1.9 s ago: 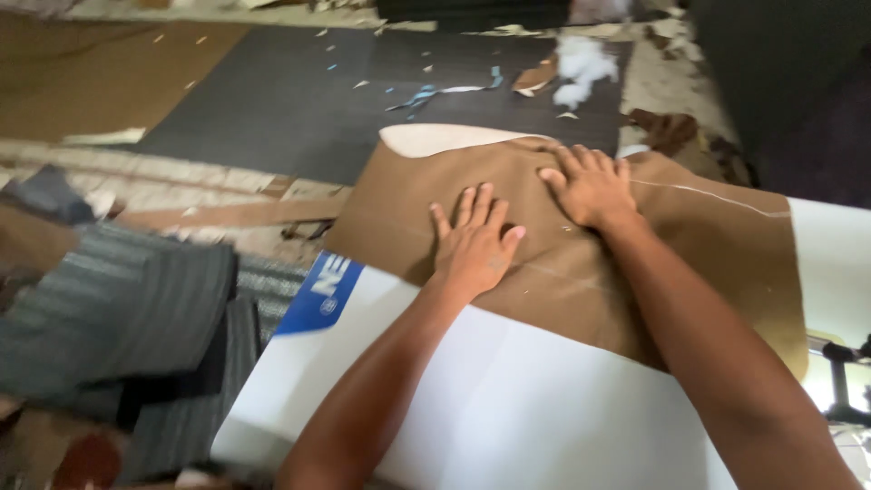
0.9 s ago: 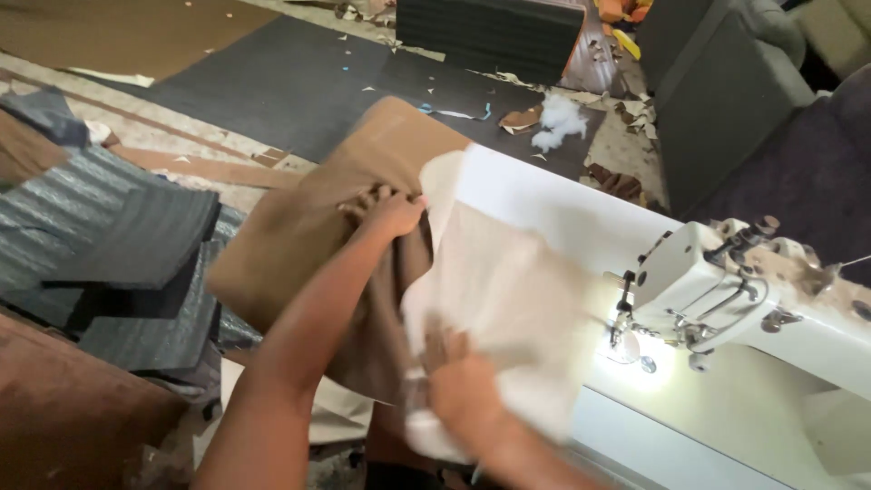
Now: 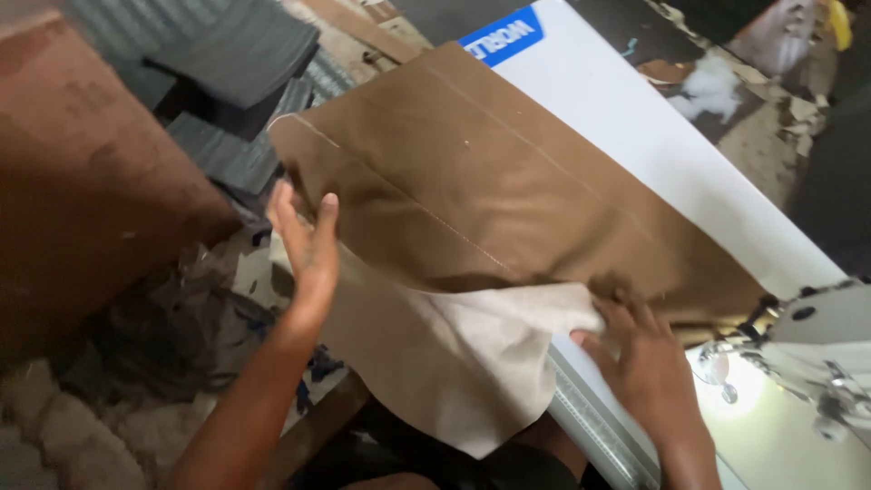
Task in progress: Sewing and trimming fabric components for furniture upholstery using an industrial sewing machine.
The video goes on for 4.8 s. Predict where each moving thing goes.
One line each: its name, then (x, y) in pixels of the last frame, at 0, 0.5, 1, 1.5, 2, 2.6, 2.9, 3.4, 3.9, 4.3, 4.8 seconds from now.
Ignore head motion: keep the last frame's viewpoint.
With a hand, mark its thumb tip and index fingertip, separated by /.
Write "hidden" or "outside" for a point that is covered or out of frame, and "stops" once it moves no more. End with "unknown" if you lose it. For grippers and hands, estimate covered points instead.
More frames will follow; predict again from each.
brown and cream upholstery fabric piece: (470, 245) (440, 252) (439, 248) (449, 243) (467, 249) (493, 198) (496, 169) (533, 189) (566, 196) (575, 178) (587, 175)
left hand: (342, 199)/(313, 180) (327, 165)/(286, 137) (303, 112)/(301, 103) (388, 178)/(370, 142) (386, 202)/(375, 173) (488, 199)/(493, 174) (509, 113)/(493, 88) (523, 209)/(523, 182) (603, 149)/(596, 133) (612, 137)/(605, 136) (612, 155)/(607, 146)
right hand: (574, 338)/(595, 294) (534, 356)/(566, 288) (579, 346)/(594, 342) (552, 353)/(568, 350) (561, 348)/(575, 338) (578, 172)/(593, 140) (517, 227)/(535, 212) (659, 170)/(665, 163) (628, 114)/(641, 112) (626, 99)/(634, 105) (619, 109)/(619, 110)

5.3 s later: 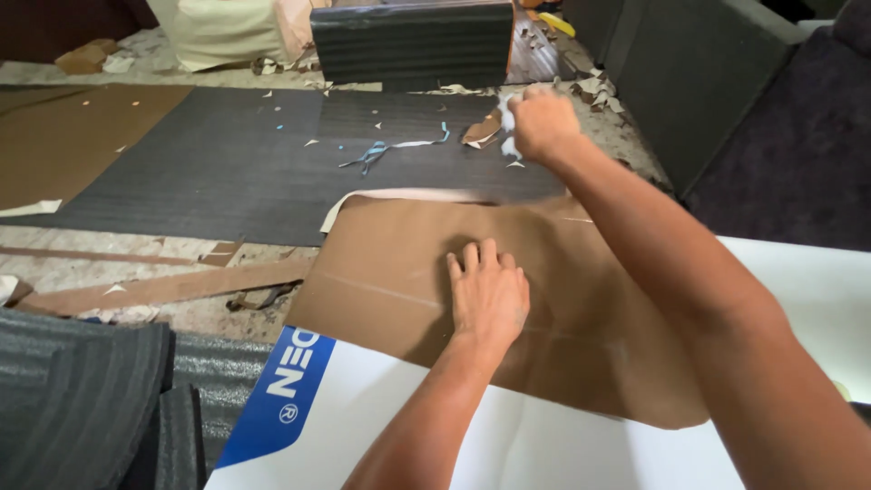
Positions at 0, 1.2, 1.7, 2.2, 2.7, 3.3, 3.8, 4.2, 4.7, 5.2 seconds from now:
brown and cream upholstery fabric piece: (510, 299) (510, 299) (499, 295) (485, 301) (488, 300) (489, 303) (480, 298) (485, 295) (482, 296) (481, 288)
left hand: (520, 270)/(503, 266) (552, 292)/(509, 247) (551, 301)/(505, 255) (546, 301)/(501, 260) (548, 308)/(506, 264) (548, 304)/(506, 260) (546, 299)/(502, 257) stops
right hand: (514, 142)/(512, 128) (471, 204)/(471, 202) (464, 213)/(466, 184) (509, 193)/(504, 190) (512, 173)/(509, 177) (485, 230)/(493, 196) (484, 203)/(491, 207) (484, 204)/(492, 210) (481, 204)/(486, 209) (482, 204)/(488, 203)

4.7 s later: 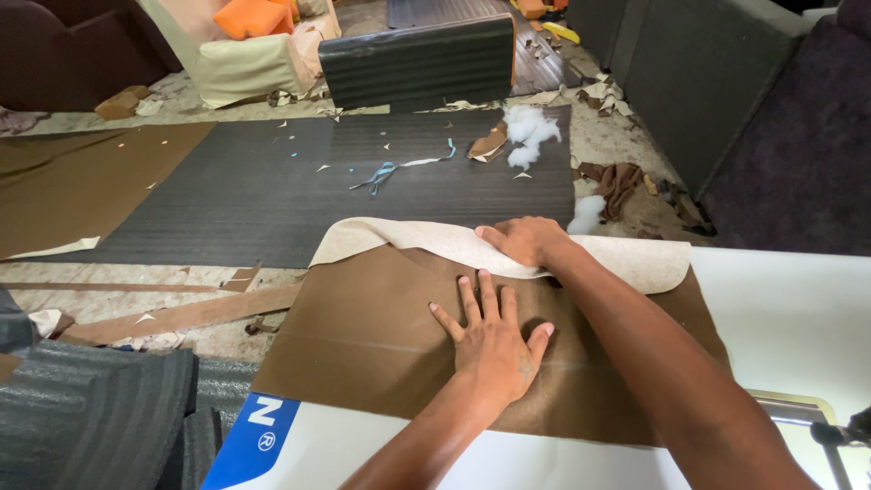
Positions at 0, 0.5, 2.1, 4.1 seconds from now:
brown and cream upholstery fabric piece: (483, 327) (482, 319) outside outside
left hand: (545, 329)/(502, 287) (543, 329)/(502, 287) outside/(297, 479) outside
right hand: (478, 232)/(487, 235) (479, 232)/(488, 229) outside outside

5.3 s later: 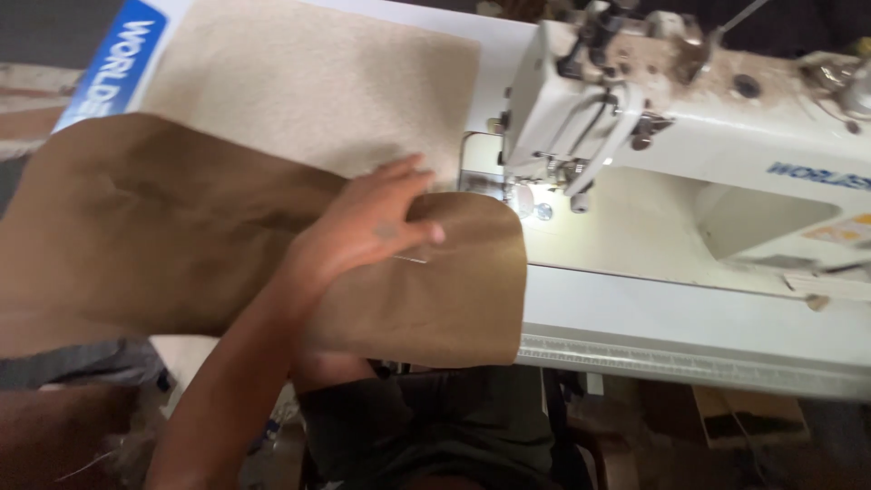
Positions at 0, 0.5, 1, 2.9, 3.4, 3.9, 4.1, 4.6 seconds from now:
brown and cream upholstery fabric piece: (293, 204) (299, 228) (326, 219) (251, 264) (294, 271) (259, 289) (124, 292) outside
left hand: (426, 214)/(414, 152) (378, 337)/(379, 329) (361, 304)/(336, 281) (65, 200)/(72, 192) (230, 151)/(195, 126) (63, 98)/(61, 113) outside unknown

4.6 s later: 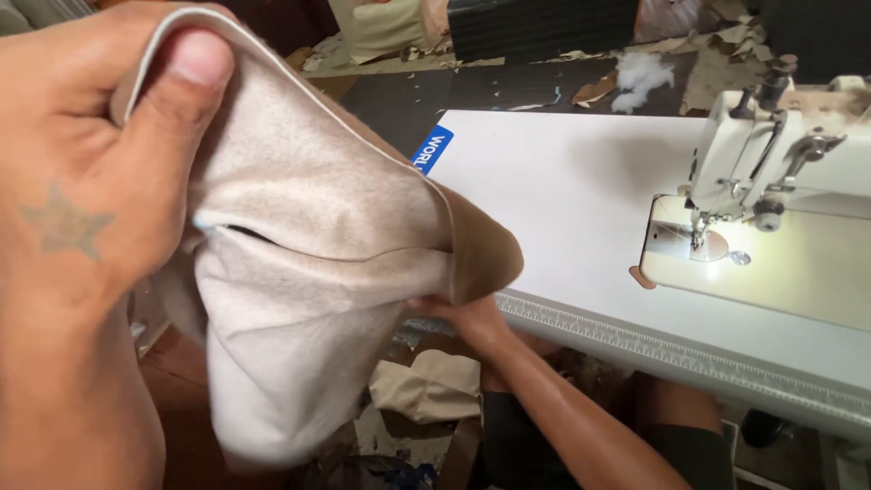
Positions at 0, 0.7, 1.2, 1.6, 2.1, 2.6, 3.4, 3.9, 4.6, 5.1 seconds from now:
brown and cream upholstery fabric piece: (313, 252) (762, 480) (726, 421) (773, 374) (745, 345) (728, 323) (700, 321) (705, 327) (705, 301) (704, 300)
left hand: (227, 60)/(238, 52) (530, 335)/(541, 327) (621, 338)/(626, 320) (672, 332)/(652, 301) (677, 294)/(628, 244) (649, 274)/(635, 262) (657, 284)/(622, 250) (657, 282)/(622, 252) (659, 284)/(642, 246) (663, 283)/(646, 249)
right hand: (422, 306)/(449, 252) outside (812, 330)/(853, 285) (704, 268)/(716, 261) (702, 242)/(708, 232) (694, 272)/(696, 265) (700, 291)/(667, 286) (715, 298)/(670, 298) outside outside

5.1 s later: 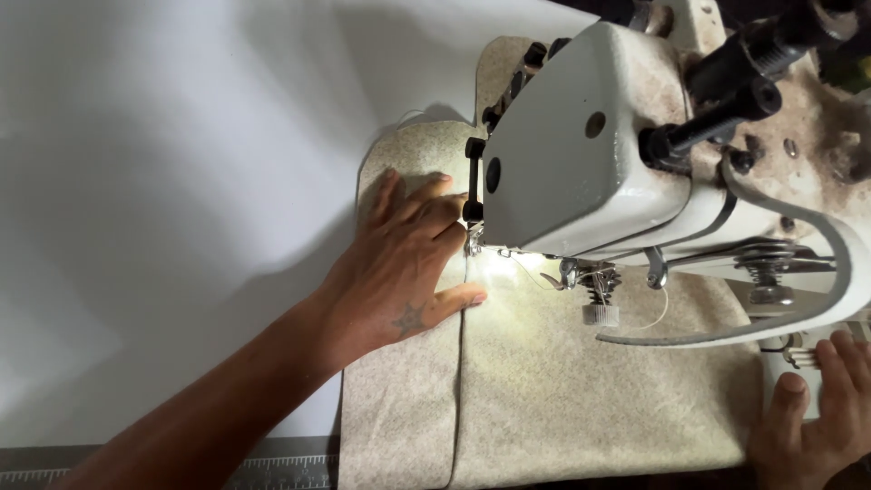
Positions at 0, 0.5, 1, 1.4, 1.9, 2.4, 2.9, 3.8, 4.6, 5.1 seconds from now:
brown and cream upholstery fabric piece: (538, 333) (537, 332) (543, 326) (545, 323) (552, 327) (565, 336) (570, 380) (530, 324) (516, 315) (522, 308)
left hand: (486, 299)/(466, 220) (485, 292)/(460, 219) (485, 287)/(462, 211) (487, 293)/(459, 217) (493, 303)/(459, 228) (498, 299)/(459, 224) (502, 312)/(464, 238) (482, 374)/(437, 308) (479, 335)/(427, 264) (480, 296)/(430, 220)
right hand: (794, 375)/(825, 350) (773, 385)/(828, 358) (788, 367)/(796, 355) (787, 369)/(800, 355) (792, 366)/(803, 349) (812, 371)/(858, 348) (811, 413)/outside (493, 341)/(482, 266) (490, 307)/(487, 241) (494, 274)/(505, 245)

